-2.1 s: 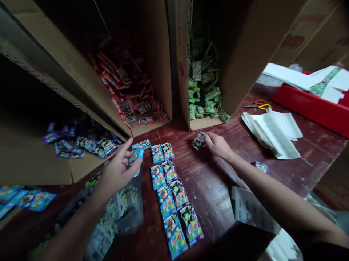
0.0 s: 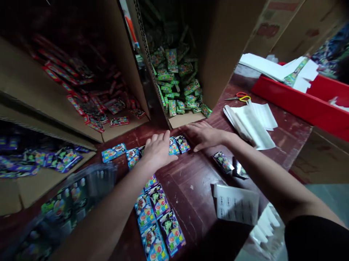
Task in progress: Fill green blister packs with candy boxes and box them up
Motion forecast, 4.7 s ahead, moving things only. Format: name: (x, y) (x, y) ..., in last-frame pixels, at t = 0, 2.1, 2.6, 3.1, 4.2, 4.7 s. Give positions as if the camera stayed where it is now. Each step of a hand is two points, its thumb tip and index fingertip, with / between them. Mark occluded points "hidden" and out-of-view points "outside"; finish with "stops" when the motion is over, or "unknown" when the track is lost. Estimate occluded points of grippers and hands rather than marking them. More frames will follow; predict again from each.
blue candy box: (173, 146) (155, 145) stops
purple candy box: (183, 144) (166, 139) stops
blue candy box: (114, 152) (114, 152) (114, 152) (114, 152) (175, 171) (159, 164)
blue candy box: hidden outside outside (200, 232) (169, 196) (169, 196)
purple candy box: (240, 168) hidden (208, 193) (208, 192) (179, 176) (179, 176)
left hand: (173, 156)/(168, 132) outside (2, 242)/outside (213, 248)/(204, 189) (184, 184)/(171, 151) outside/(172, 226)

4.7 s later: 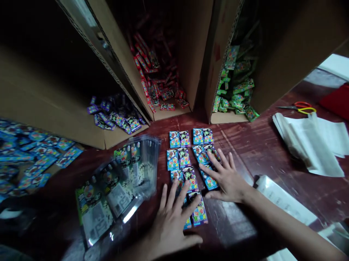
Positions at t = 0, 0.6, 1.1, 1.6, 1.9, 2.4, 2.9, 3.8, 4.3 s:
blue candy box: hidden hidden hidden (76, 155) (201, 196) (215, 208) (214, 197) (212, 196) (211, 196)
purple candy box: hidden hidden (131, 129) (226, 163) (229, 201) (231, 197) (225, 190) stops
handful of green candy boxes: hidden hidden hidden hidden hidden hidden hidden (223, 106) (232, 122)
left hand: (198, 247)/(200, 199) (172, 203)/(167, 168) (74, 178)/(69, 175) (81, 159)/(73, 145) (212, 236)/(227, 239) (228, 224)/(221, 188) (228, 221)/(222, 182) (183, 109)/(182, 100) (179, 109)/(176, 94)
right hand: (208, 200)/(201, 167) (187, 164)/(185, 139) (128, 132)/(121, 126) (225, 176)/(222, 156) (235, 228)/(236, 189) (241, 218)/(229, 187) (234, 215)/(224, 176) (221, 108)/(219, 98) (246, 127)/(245, 124)

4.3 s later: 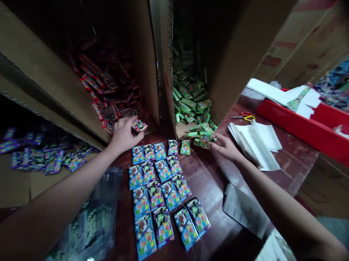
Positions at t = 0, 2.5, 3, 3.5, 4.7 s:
handful of green candy boxes: (201, 136) (201, 147) stops
handful of red candy boxes: (139, 126) (150, 118) (209, 174) stops
red candy box: hidden (221, 164) (230, 179) stops
left hand: (143, 133)/(138, 117) (163, 127)/(153, 109) (198, 238)/(184, 187) outside outside
right hand: (209, 144)/(208, 140) (226, 180)/(221, 166) unknown

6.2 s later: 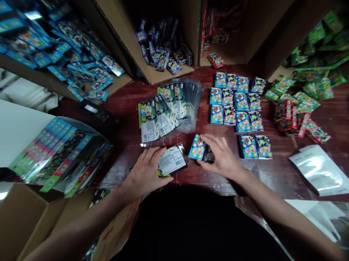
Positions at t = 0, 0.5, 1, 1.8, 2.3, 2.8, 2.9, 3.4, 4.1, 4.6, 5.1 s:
blue candy box: (197, 148) (197, 161) (202, 160) hidden hidden hidden hidden hidden hidden hidden hidden
purple candy box: (209, 154) (209, 161) (212, 161) hidden hidden hidden hidden hidden hidden hidden hidden
green blister pack: (162, 162) (170, 161) (176, 160) (188, 148) (181, 152) (181, 152) (181, 152) (181, 152) (181, 152) (181, 152) (175, 163)
red candy box: hidden hidden hidden hidden (309, 126) (241, 174) (238, 175) (245, 173) (237, 177) (239, 180) (209, 171)
green candy box: hidden hidden hidden hidden hidden (278, 181) (261, 181) (271, 182) (257, 187) (254, 190) (223, 177)
left hand: (170, 175)/(169, 149) (176, 176)/(182, 151) (184, 175)/(189, 147) (203, 156)/(212, 131) (308, 129)/(334, 105) (235, 187)/(247, 163) (234, 186)/(244, 163) (241, 175)/(245, 167) (240, 193)/(247, 159) (228, 190)/(233, 151) (186, 179)/(190, 153)
right hand: (199, 159)/(199, 135) (213, 184)/(206, 147) (221, 177)/(213, 150) (295, 135)/(323, 98) (297, 124)/(313, 94) (287, 196)/(279, 161) (269, 199)/(263, 166) (276, 199)/(280, 166) (254, 200)/(259, 167) (240, 195)/(250, 168) (214, 184)/(213, 156)

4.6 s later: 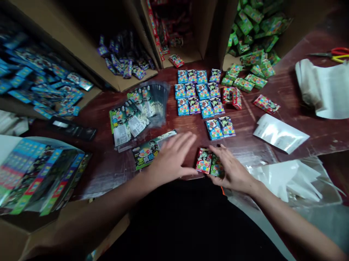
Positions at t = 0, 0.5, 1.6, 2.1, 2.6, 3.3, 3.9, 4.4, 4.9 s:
green blister pack: (153, 150) (149, 160) (154, 154) (157, 148) (159, 143) (175, 151) (182, 149) stops
red candy box: (204, 160) (177, 158) (175, 147) hidden hidden hidden hidden hidden hidden
green candy box: (216, 166) (190, 161) (183, 145) (186, 130) (178, 129) hidden hidden hidden hidden
left hand: (196, 172)/(193, 135) (161, 173)/(160, 147) (163, 165)/(162, 138) (168, 158)/(163, 133) (174, 153)/(161, 125) (169, 129)/(171, 127) (179, 125)/(179, 127) (179, 124)/(180, 128) (178, 130)/(180, 127)
right hand: (209, 174)/(209, 147) (185, 170)/(177, 144) (193, 158)/(178, 138) (191, 143)/(182, 124) (186, 149)/(178, 121) (187, 132)/(188, 125) (191, 125)/(191, 129) (188, 126)/(190, 130) (193, 133)/(192, 127)

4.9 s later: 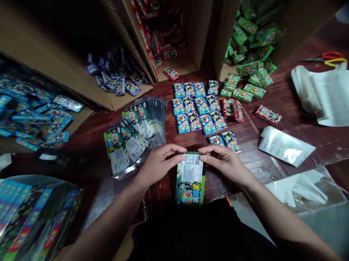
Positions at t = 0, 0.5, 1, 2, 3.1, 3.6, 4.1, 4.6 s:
green blister pack: (190, 179) (188, 174) (194, 172) (194, 172) (190, 182) (180, 191) (178, 190) (177, 172)
white sticker sheet: (286, 147) (286, 147) (271, 152) (282, 160) (247, 155) stops
left hand: (185, 158)/(186, 152) (182, 148)/(181, 145) (275, 156)/(281, 124) (293, 146)/(271, 147) (182, 155)/(181, 151) (177, 168)/(182, 160) (176, 171)/(178, 154) unknown
right hand: (202, 160)/(199, 151) (222, 151)/(227, 132) (302, 164)/(303, 156) (329, 154)/(312, 152) (252, 153)/(260, 120) (181, 166)/(178, 132) (182, 165)/(173, 143) (193, 161)/(212, 131)

